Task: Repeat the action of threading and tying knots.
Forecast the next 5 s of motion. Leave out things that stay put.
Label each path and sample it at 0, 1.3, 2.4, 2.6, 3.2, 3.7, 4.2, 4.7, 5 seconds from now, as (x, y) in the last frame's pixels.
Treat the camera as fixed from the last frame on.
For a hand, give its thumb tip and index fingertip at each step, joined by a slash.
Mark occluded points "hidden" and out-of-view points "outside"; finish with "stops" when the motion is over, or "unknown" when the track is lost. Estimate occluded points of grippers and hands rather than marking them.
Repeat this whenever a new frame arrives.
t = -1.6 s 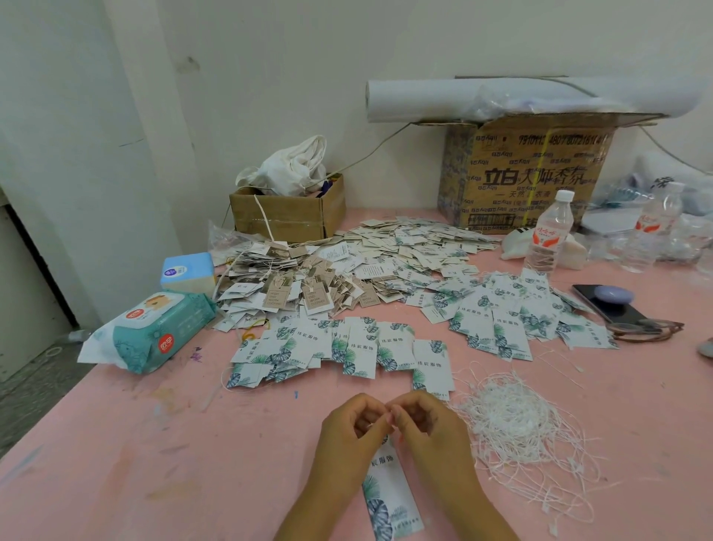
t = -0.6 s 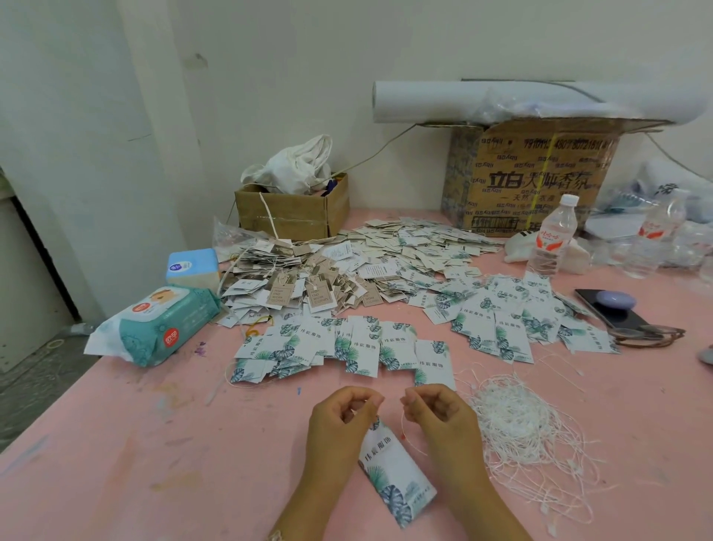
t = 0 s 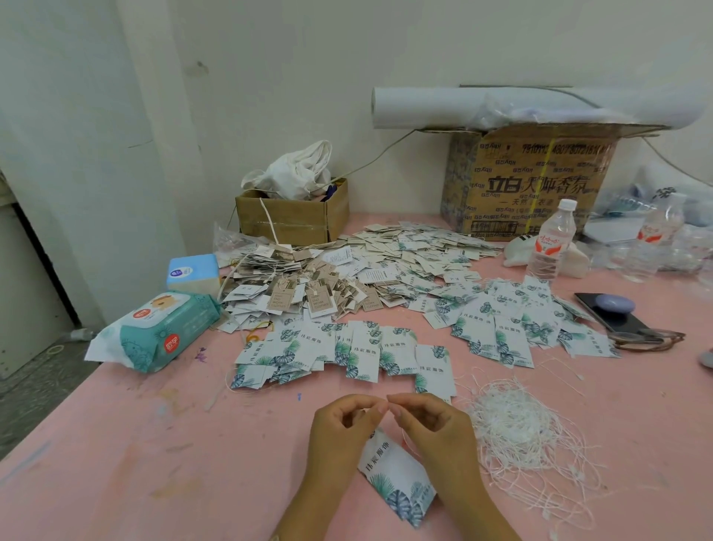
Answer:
leaf-print paper hang tags: (393, 477) (397, 476) (383, 414) (438, 367) (506, 337) (506, 337) hidden hidden hidden
leaf-print paper hang tags: (435, 370) (435, 370) (435, 370) (435, 370) (435, 370) (432, 371) (403, 364) (323, 405) (321, 407)
left hand: (385, 404)/(387, 408) (389, 416)/(385, 419) (333, 390)/(337, 389) (329, 390)/(338, 390) (338, 398)/(350, 394) (336, 404)/(349, 396) (340, 384)/(364, 387) (324, 394)/(337, 382) (323, 395)/(335, 382)
right hand: (390, 409)/(389, 400) (389, 419)/(384, 407) (400, 415)/(399, 415) (455, 376)/(452, 373) (457, 358)/(466, 327) (439, 387)/(435, 392) (420, 407)/(401, 369) (359, 372)/(368, 334) (388, 364)/(367, 345)

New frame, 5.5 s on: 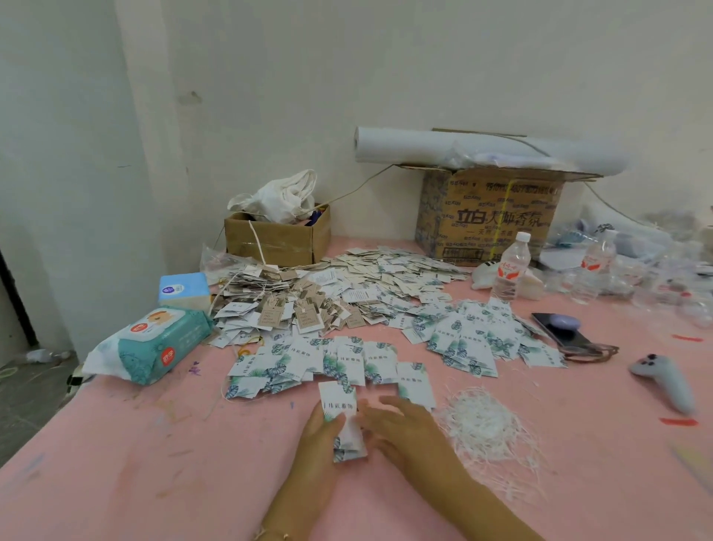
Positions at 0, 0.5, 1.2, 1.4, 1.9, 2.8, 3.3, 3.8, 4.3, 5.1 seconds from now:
leaf-print paper hang tags: (342, 419) (341, 422) (354, 430) (352, 429) (348, 428) (341, 426) (340, 423) (345, 424) (354, 430) (379, 410)
white tag string: hidden (455, 416) (376, 422) (378, 428) (380, 426) (409, 455) (408, 449) (400, 427) (401, 417) (388, 409)
left hand: (345, 418)/(352, 398) (347, 418)/(332, 382) (378, 425)/(384, 413) (378, 430)/(383, 423) (372, 424)/(375, 424) (351, 413)/(357, 416) (352, 411)/(356, 415) (348, 409)/(337, 372) (358, 418)/(362, 389) (364, 423)/(389, 396)
right hand: (373, 465)/(357, 431) (455, 405)/(453, 409) (369, 424)/(375, 434) (373, 431)/(378, 443) (384, 430)/(386, 436) (449, 395)/(440, 389) (446, 386)/(444, 383) (452, 386)/(444, 383) (408, 397)/(409, 389) (387, 413)/(389, 412)

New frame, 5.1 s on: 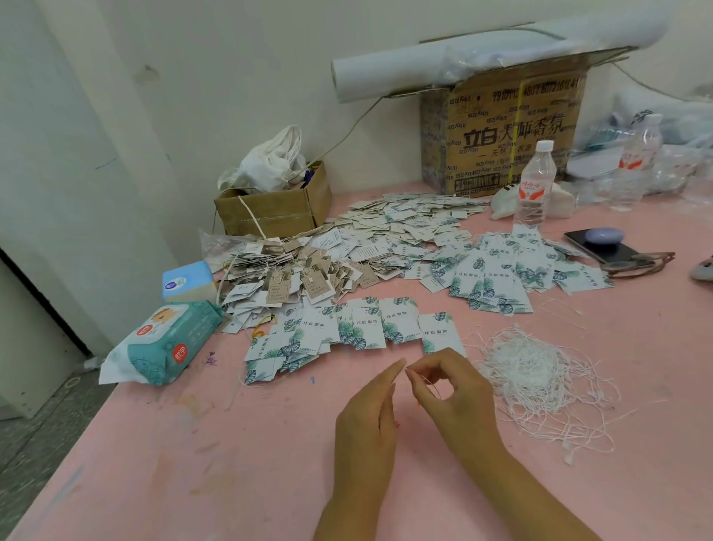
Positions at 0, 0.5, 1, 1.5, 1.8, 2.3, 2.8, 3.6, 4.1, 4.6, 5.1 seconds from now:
leaf-print paper hang tags: (398, 377) (407, 381) (401, 401) (402, 405) (401, 404) (404, 415) (415, 432) (385, 404) (403, 416) (409, 416) (412, 418)
white tag string: (410, 371) (417, 380) (417, 382) (417, 383) (424, 404) (425, 376) (421, 381) (389, 371) (396, 374) (403, 373) (395, 384)
left hand: (387, 390)/(408, 358) (386, 398)/(407, 352) (408, 385)/(419, 363) (408, 386)/(419, 363) (408, 385)/(412, 354) (396, 377)/(409, 371) (402, 397)/(409, 384) (341, 372)/(347, 373) (385, 380)/(385, 376) (389, 380)/(388, 377) (394, 382)/(392, 379)
right hand: (410, 375)/(410, 375) (417, 380)/(414, 375) (411, 374)/(416, 372) (412, 376)/(414, 375) (411, 368)/(416, 359) (407, 369)/(408, 379) (398, 386)/(408, 385) (423, 368)/(415, 347) (418, 368)/(414, 351) (409, 376)/(406, 363) (396, 382)/(398, 383)

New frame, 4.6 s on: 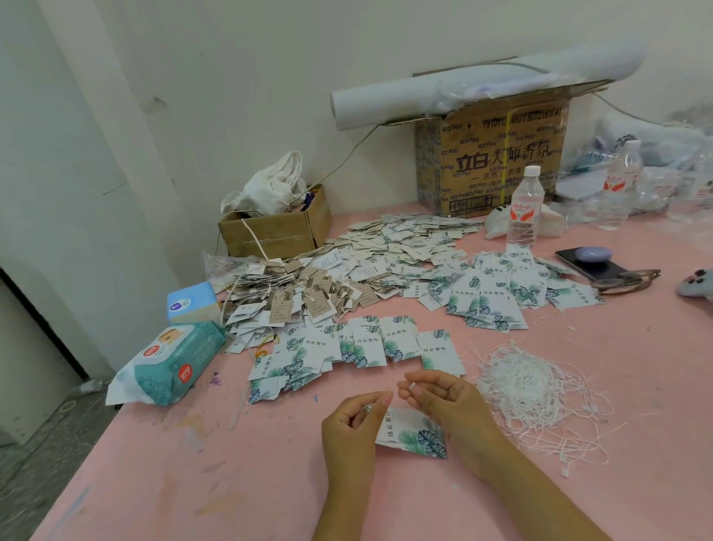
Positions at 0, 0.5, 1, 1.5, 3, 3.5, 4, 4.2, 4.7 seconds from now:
leaf-print paper hang tags: (410, 432) (414, 433) (414, 434) (413, 437) (379, 396) (394, 380) (412, 357) (462, 315) (474, 296)
white tag string: (403, 389) (396, 400) (398, 402) (398, 414) (328, 388) (347, 380) hidden hidden hidden
left hand: (391, 397)/(389, 393) (395, 398)/(393, 395) (399, 402)/(397, 398) (402, 406)/(394, 407) (178, 463)/(191, 463) (337, 392)/(342, 384) (363, 396)/(358, 383) (362, 397)/(361, 385) (366, 400)/(370, 390)
right hand: (410, 392)/(406, 380) (397, 399)/(399, 399) (396, 400)/(400, 402) (397, 403)/(397, 408) (406, 399)/(402, 398) (417, 389)/(411, 386) (433, 368)/(430, 365) (482, 328)/(479, 324) (468, 312)/(476, 290)

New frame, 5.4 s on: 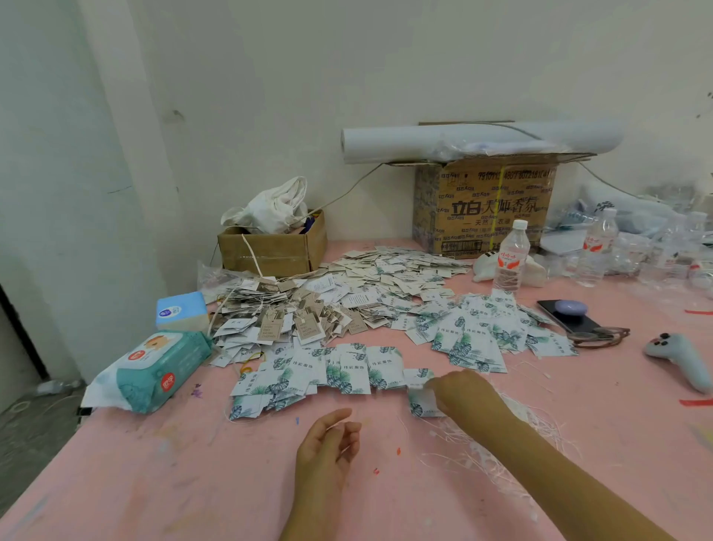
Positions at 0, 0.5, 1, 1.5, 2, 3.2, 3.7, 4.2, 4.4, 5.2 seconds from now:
leaf-print paper hang tags: (423, 392) (326, 429) (326, 431) (329, 444) (358, 453) (348, 447) (347, 449) (353, 446) (321, 436) (315, 438)
white tag string: hidden hidden hidden hidden (447, 435) (435, 409) (424, 353) (382, 419) (370, 416) (368, 411)
left hand: (343, 430)/(352, 418) (327, 428)/(334, 410) (331, 436)/(320, 402) (332, 419)/(348, 411) (363, 429)/(373, 425) (361, 433)/(375, 419) (381, 432)/(373, 406) (375, 433)/(389, 437) (328, 417)/(342, 417) (315, 415)/(332, 415)
right hand: (447, 387)/(434, 383) (347, 432)/(334, 420) (378, 382)/(356, 374) (355, 461)/(343, 449) (445, 430)/(442, 429) (452, 389)/(441, 387) (446, 304)/(440, 296) (390, 404)/(387, 404) (399, 417)/(396, 419) (415, 409)/(417, 418)

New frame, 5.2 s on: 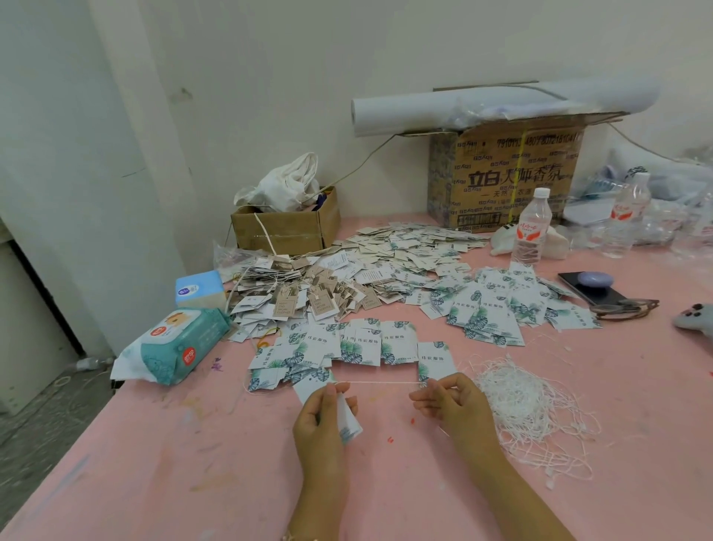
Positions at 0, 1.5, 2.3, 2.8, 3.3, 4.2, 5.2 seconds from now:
leaf-print paper hang tags: (329, 407) (388, 415) (404, 399) (405, 399) (394, 417) (403, 412) (404, 453)
white tag string: (381, 383) (424, 422) (426, 426) (426, 428) (418, 409) (428, 438) (420, 405)
left hand: (329, 386)/(346, 386) (395, 402)/(404, 381) (395, 416)/(419, 378) (391, 414)/(415, 374) (398, 413)/(404, 376) (405, 415)/(418, 379) (398, 418)/(407, 406)
right hand: (428, 381)/(431, 390) (416, 393)/(417, 389) (417, 394)/(421, 395) (416, 391)/(419, 392) (412, 397)/(414, 398) (417, 386)/(420, 376) (399, 408)/(407, 405)

